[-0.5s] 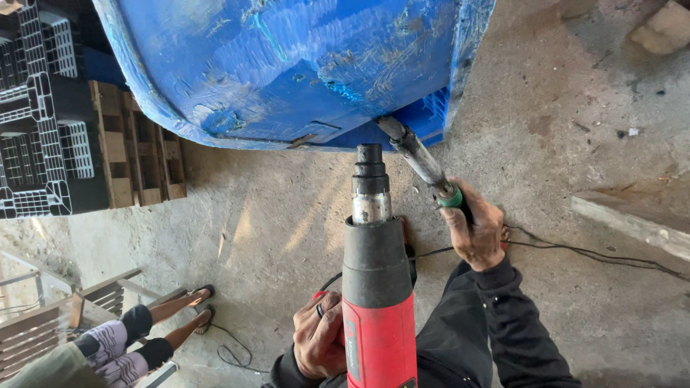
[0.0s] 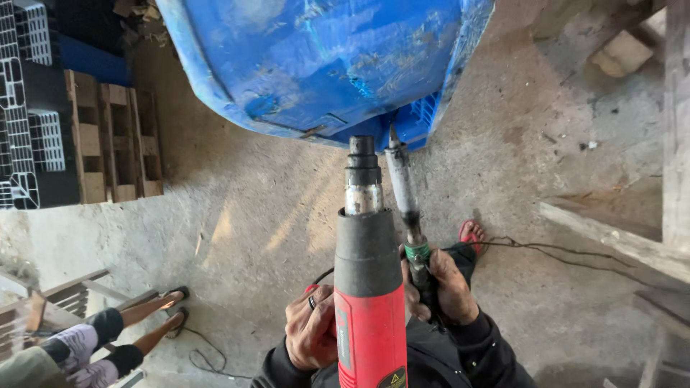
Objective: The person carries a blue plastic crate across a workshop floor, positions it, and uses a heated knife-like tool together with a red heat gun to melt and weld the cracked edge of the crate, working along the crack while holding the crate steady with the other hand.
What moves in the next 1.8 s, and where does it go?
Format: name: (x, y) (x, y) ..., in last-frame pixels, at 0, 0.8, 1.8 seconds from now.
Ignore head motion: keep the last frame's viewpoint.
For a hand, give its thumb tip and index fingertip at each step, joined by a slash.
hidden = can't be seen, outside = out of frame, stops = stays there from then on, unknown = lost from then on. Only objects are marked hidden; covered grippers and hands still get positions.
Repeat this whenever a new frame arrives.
red heat gun: (369, 282) (419, 271) (427, 240)
green-handled soldering iron: (411, 222) (494, 245) (525, 262)
left hand: (353, 314)/(345, 290) (406, 311)/(389, 281) (420, 303)/(408, 278)
right hand: (442, 254)/(402, 258) (516, 285)/(481, 272) (528, 307)/(502, 283)

